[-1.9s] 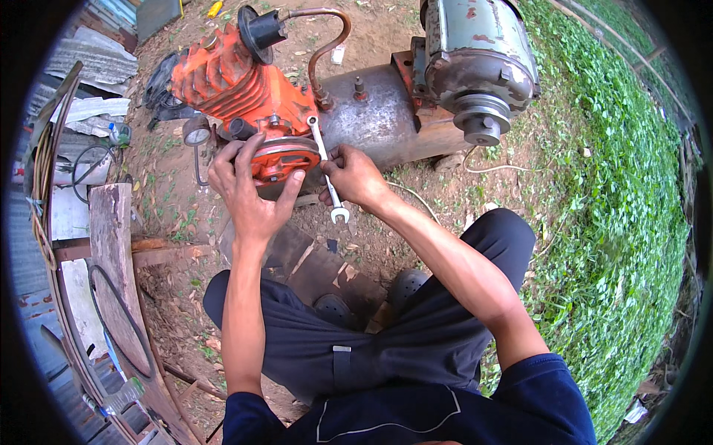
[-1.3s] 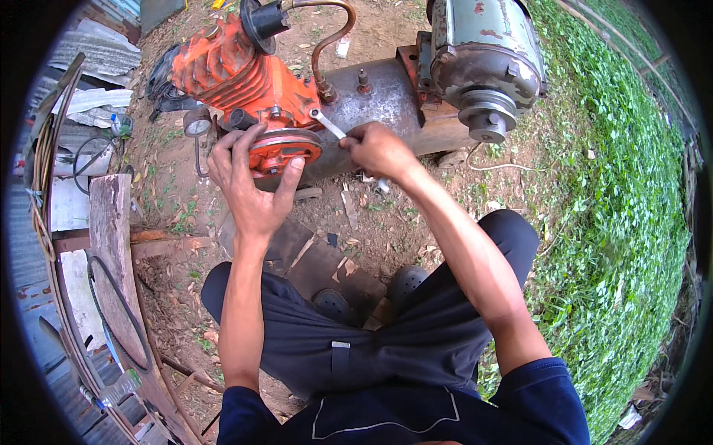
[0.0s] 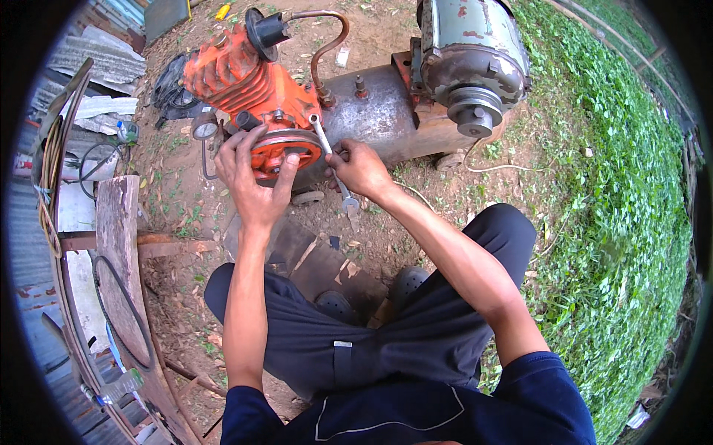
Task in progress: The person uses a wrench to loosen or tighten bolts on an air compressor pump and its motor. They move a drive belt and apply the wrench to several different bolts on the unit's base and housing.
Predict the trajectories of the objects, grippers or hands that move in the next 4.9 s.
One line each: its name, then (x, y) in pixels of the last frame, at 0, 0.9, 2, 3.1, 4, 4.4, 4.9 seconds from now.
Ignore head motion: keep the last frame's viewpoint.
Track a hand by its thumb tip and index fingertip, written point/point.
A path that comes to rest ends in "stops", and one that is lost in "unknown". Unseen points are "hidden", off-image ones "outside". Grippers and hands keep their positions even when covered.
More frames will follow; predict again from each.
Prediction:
silver combination wrench: (332, 162) (350, 141) (340, 154) (357, 112) (333, 159) (356, 116) (347, 147)
right hand: (327, 157)/(332, 161) (344, 139)/(352, 143) (333, 151)/(341, 153) (363, 112)/(361, 110) (327, 153)/(332, 163) (357, 115)/(366, 113) (344, 143)/(355, 150)

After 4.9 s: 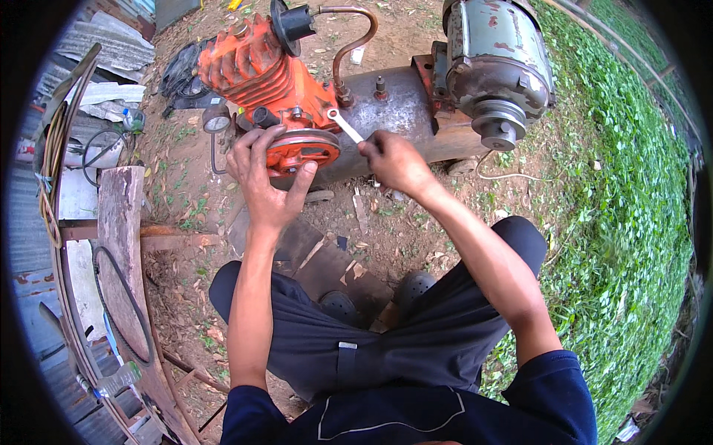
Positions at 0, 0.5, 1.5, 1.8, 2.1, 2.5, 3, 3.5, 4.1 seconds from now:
silver combination wrench: (364, 148) (371, 135) (360, 150) (377, 111) (382, 100) (355, 156) (379, 116) (361, 150) (376, 120)
right hand: (362, 143)/(372, 151) (363, 135)/(371, 137) (353, 143)/(361, 154) (374, 108)/(383, 105) (384, 101)/(388, 94) (348, 147)/(352, 169) (376, 115)/(386, 109) (356, 145)/(366, 149) (369, 120)/(382, 119)

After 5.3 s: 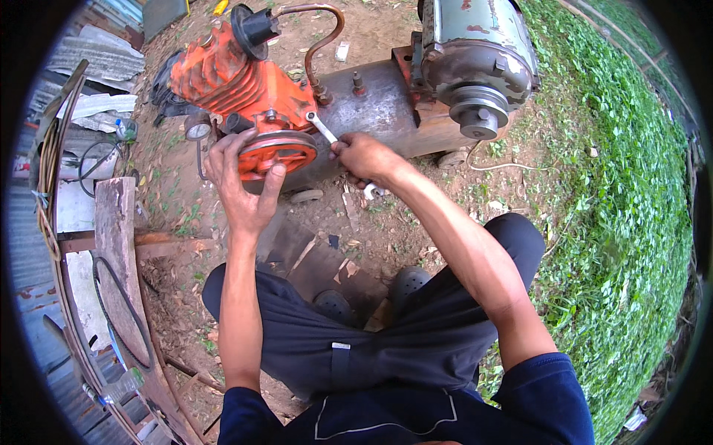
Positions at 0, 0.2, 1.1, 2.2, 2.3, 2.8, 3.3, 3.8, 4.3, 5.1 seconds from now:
silver combination wrench: (339, 148) (356, 120) (331, 157) (334, 150) (326, 156) (350, 144) (375, 108) (378, 122) (359, 148) (337, 152)
left hand: (285, 166)/(251, 132) (286, 165)/(254, 131) (288, 163)/(256, 130) (287, 163)/(253, 130) (287, 163)/(253, 130) (293, 161)/(256, 133) (293, 152)/(266, 128) (353, 154)/(351, 151) (267, 133)/(259, 125) (288, 142)/(267, 129)
right hand: (328, 146)/(334, 157) (351, 121)/(363, 121) (323, 151)/(325, 160) (327, 146)/(336, 156) (322, 147)/(328, 160) (343, 138)/(350, 146) (376, 109)/(388, 105) (373, 155)/(378, 149) (360, 160)/(357, 148) (338, 152)/(339, 156)

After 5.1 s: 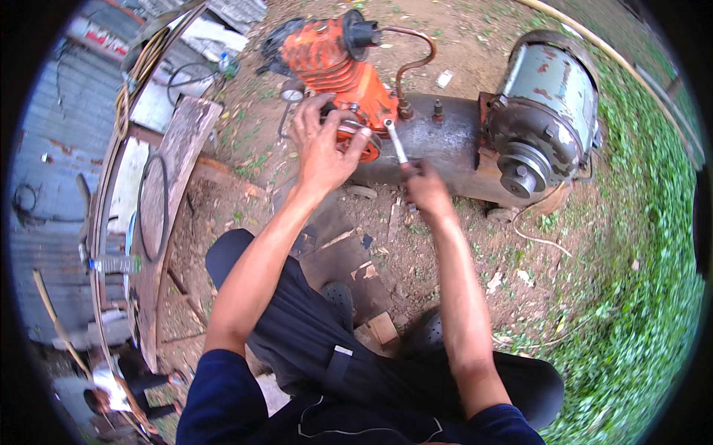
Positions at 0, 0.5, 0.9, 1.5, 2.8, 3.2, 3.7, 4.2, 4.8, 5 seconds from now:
silver combination wrench: (403, 162) (436, 133) (414, 146) (396, 161) (407, 162) (403, 159) (425, 153) (436, 137) (403, 161) (403, 161)
left hand: (364, 134)/(351, 116) (380, 154)/(352, 107) (378, 163)/(350, 107) (382, 149)/(361, 112) unknown
right hand: (404, 163)/(405, 167) (443, 136)/(445, 134) (419, 162)/(425, 155) (394, 162)/(394, 170) (410, 173)/(414, 154) (401, 170)/(407, 151) (429, 160)/(427, 146) (458, 147)/(442, 128) (406, 177)/(411, 166) (407, 183)/(411, 178)

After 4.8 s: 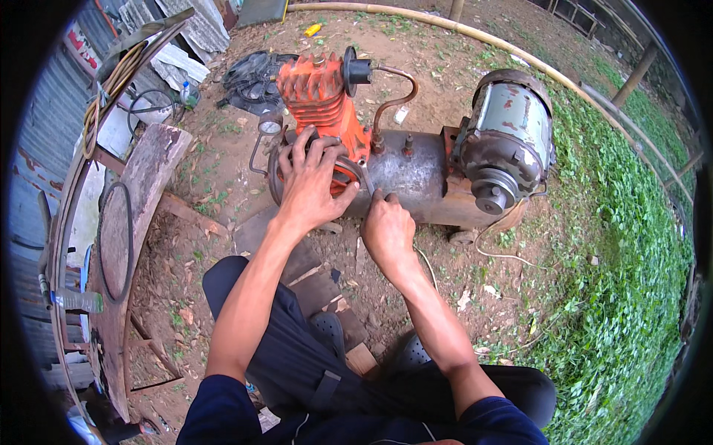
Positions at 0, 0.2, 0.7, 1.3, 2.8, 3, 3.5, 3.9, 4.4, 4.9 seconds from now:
silver combination wrench: (372, 194) (373, 193) (395, 183) (374, 189) (390, 183) (380, 186) (373, 187) (372, 188) (365, 188) (402, 161)
right hand: (376, 209)/(379, 198) (378, 214)/(380, 209) (392, 194)/(396, 184) (376, 206)/(376, 182) (396, 192)/(393, 175) (382, 199)/(381, 181) (374, 208)/(381, 182) (371, 210)/(377, 180) (367, 206)/(371, 179) (418, 167)/(407, 156)

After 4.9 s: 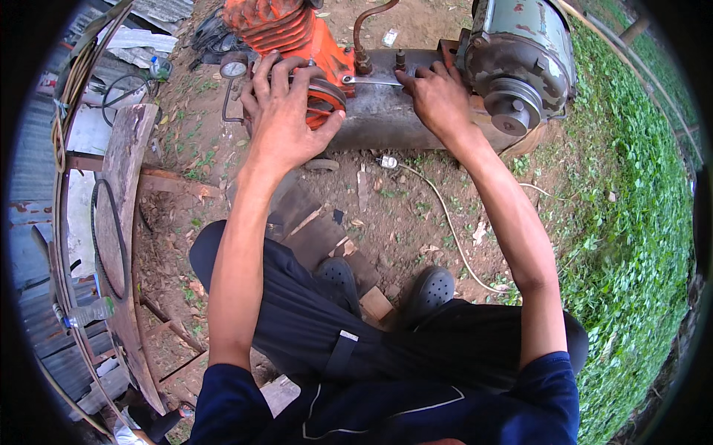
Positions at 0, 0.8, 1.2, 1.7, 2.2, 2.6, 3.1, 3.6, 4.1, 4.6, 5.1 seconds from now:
silver combination wrench: (394, 82) (364, 119) (365, 116) (391, 90) (376, 115) (367, 116) (351, 121) (390, 89) (400, 87) (369, 118) (365, 117)
right hand: (414, 88)/(400, 77) (367, 138)/(372, 114) (373, 132)/(377, 112) (418, 100)/(396, 77) (380, 126)/(382, 109) (376, 136)/(377, 110) (351, 147)/(365, 111) (415, 101)/(395, 79) (418, 101)/(406, 82) (380, 136)/(377, 112) (369, 137)/(375, 114)

